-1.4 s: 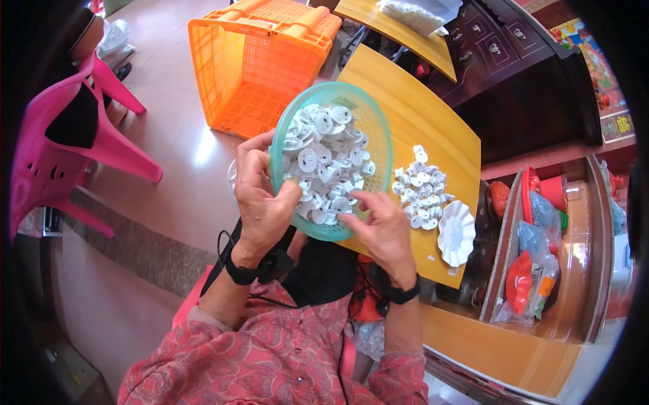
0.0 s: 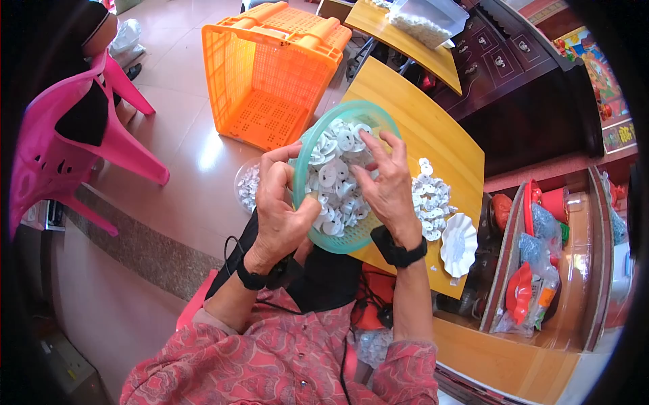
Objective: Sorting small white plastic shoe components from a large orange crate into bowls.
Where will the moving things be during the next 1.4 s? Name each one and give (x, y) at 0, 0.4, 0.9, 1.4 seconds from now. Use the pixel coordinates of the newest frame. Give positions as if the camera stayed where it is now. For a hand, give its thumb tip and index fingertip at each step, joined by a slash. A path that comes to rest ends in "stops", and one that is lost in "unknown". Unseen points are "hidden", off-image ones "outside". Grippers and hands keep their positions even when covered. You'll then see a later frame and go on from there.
handful of white plastic shoe components: hidden (371, 158) (431, 198) hidden
right hand: (365, 164)/(370, 138) (365, 167)/(370, 146) (421, 202)/(431, 190) (377, 178)/(385, 152)

